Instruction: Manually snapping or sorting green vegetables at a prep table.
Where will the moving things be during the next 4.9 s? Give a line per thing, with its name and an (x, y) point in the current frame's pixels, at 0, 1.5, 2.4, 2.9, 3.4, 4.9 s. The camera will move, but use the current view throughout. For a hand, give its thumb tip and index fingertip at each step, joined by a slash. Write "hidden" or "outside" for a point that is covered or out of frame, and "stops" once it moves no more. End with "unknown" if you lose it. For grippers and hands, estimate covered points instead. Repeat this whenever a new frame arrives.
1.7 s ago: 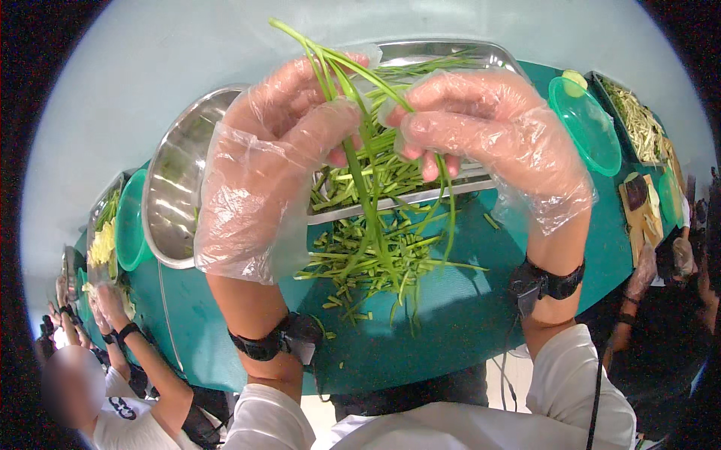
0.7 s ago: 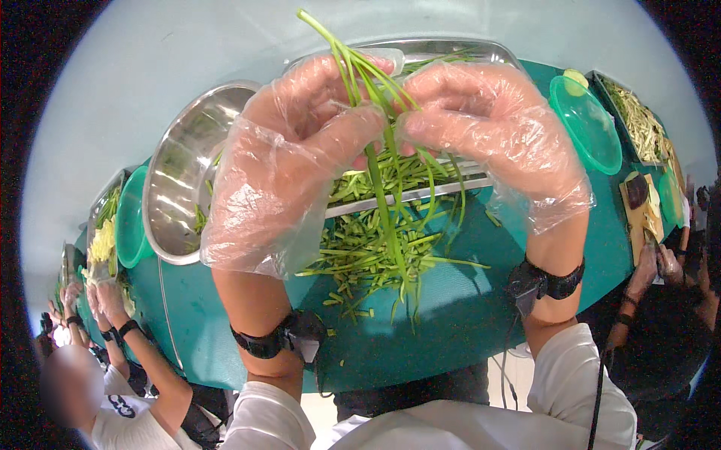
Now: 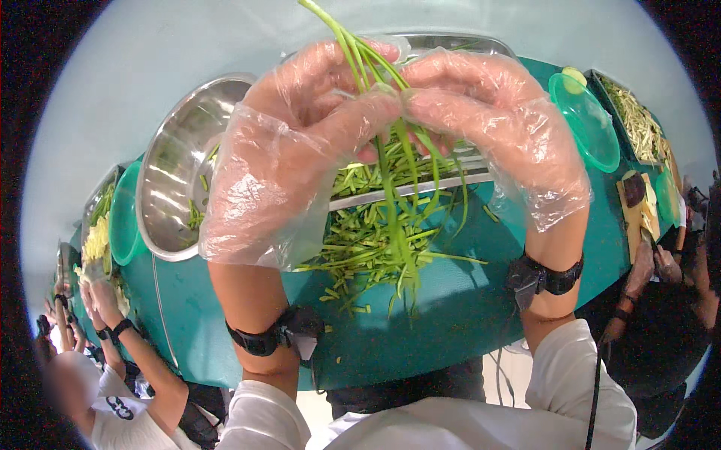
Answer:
green chive stalk with long leaves: (384, 157) (397, 22) (437, 21) hidden hidden hidden
left hand: (391, 96)/(393, 57) (251, 38)/(262, 33) (335, 51)/(340, 53) (312, 71)/(310, 70) (367, 148)/(354, 136) (333, 119)/(342, 103)
right hand: (418, 103)/(402, 98) (526, 44)/(494, 46) (548, 47)/(534, 29) (571, 44)/(554, 30) (570, 46)/(559, 41) (422, 127)/(408, 97)

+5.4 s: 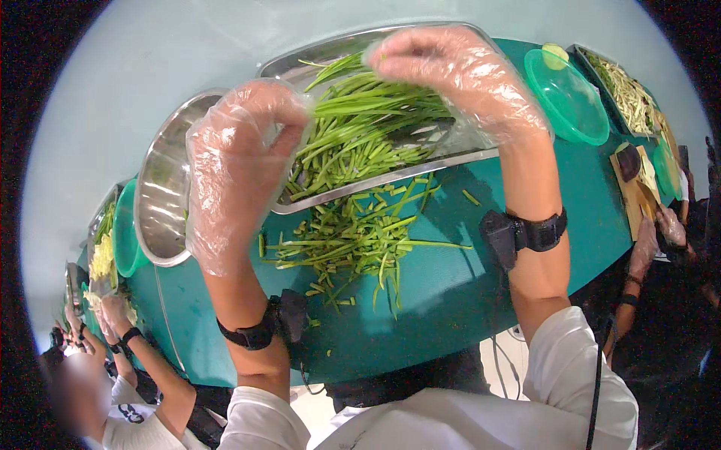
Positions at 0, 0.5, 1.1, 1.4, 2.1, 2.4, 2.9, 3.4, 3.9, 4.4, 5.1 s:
green chive stalk with long leaves: (389, 81) (556, 19) (457, 17) (349, 92) (353, 94) (337, 91) (346, 97) (349, 96) (340, 69) (344, 68) (349, 83)
left hand: (295, 124)/(294, 111) (315, 158)/(315, 146) (270, 96)/(256, 60) (365, 161)/(333, 65) (324, 136)/(322, 95) (299, 134)/(302, 93) (312, 137)/(312, 102) (310, 124)/(309, 95) (324, 108)/(322, 70) (334, 107)/(331, 72) (336, 117)/(328, 103)

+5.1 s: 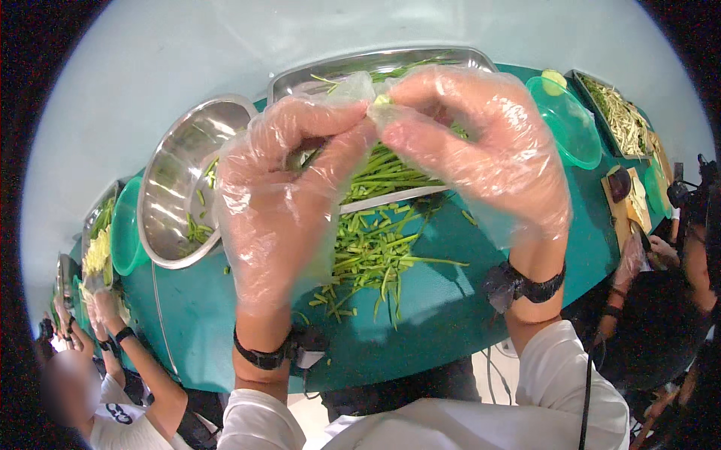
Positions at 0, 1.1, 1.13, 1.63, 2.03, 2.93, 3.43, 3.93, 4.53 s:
green chive stalk with long leaves: (377, 106) (380, 147) (379, 147) (374, 133) (353, 198) (349, 183) (344, 177) (345, 199) (304, 300)
left hand: (363, 136)/(357, 122) (345, 162)/(350, 143) (339, 162)/(345, 141) (333, 149)/(335, 130) (362, 135)/(359, 121) (353, 129)/(352, 107) (348, 132)/(343, 114) (344, 130)/(339, 112) (349, 149)/(358, 121)
right hand: (393, 136)/(389, 112) (410, 156)/(398, 121) (414, 159)/(402, 124) (428, 133)/(439, 122) (408, 103)/(416, 86) (418, 188)/(386, 80) (390, 177)/(378, 113) (373, 139)/(372, 103) (403, 133)/(427, 160)

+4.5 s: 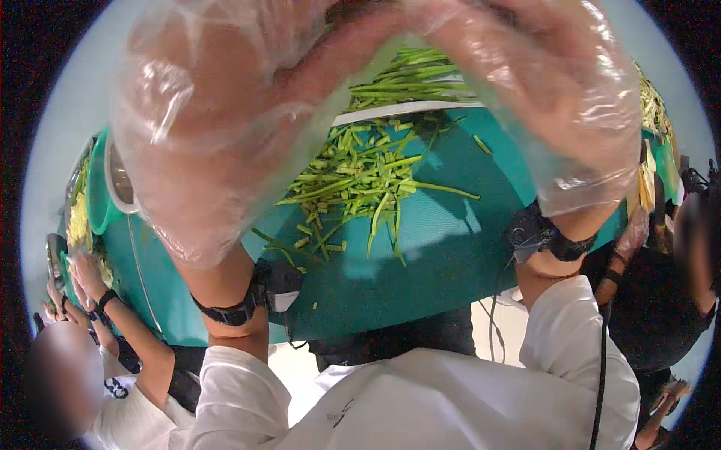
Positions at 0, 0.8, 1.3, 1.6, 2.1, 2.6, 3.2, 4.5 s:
green chive stalk with long leaves: (270, 242) (278, 215) (118, 209) (148, 162) (376, 3) (278, 45) (257, 41) (477, 179)
left hand: (341, 41)/(355, 7) outside (327, 43)/(337, 26) (331, 42)/(346, 15) (355, 17)/(357, 2) (336, 39)/(326, 12) (313, 32)/(297, 7) (456, 124)/(493, 100)
right hand: outside/(454, 45) outside/(359, 10) (399, 56)/(418, 43) (373, 27)/(398, 33) outside/(437, 14) (418, 15)/outside outside outside

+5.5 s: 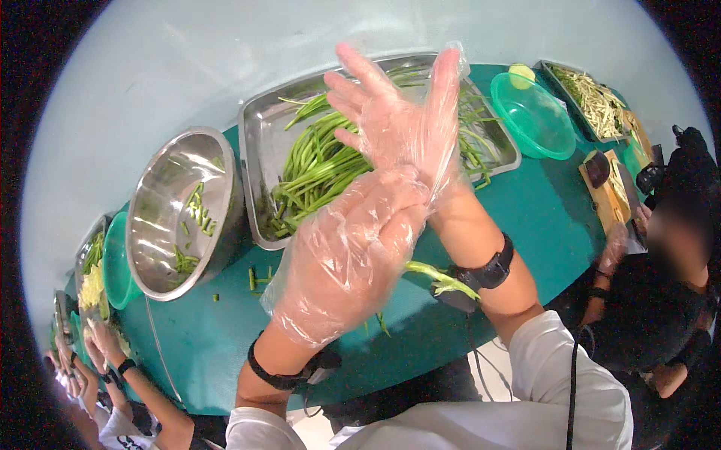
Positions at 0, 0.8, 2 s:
green chive stalk with long leaves: (415, 268) (261, 213) (378, 42)
left hand: (404, 227)/(414, 200) (238, 141)/(293, 149) (283, 82)/(286, 80)
right hand: (464, 53)/(354, 53) (384, 112)/(355, 90) (488, 54)/(470, 41)

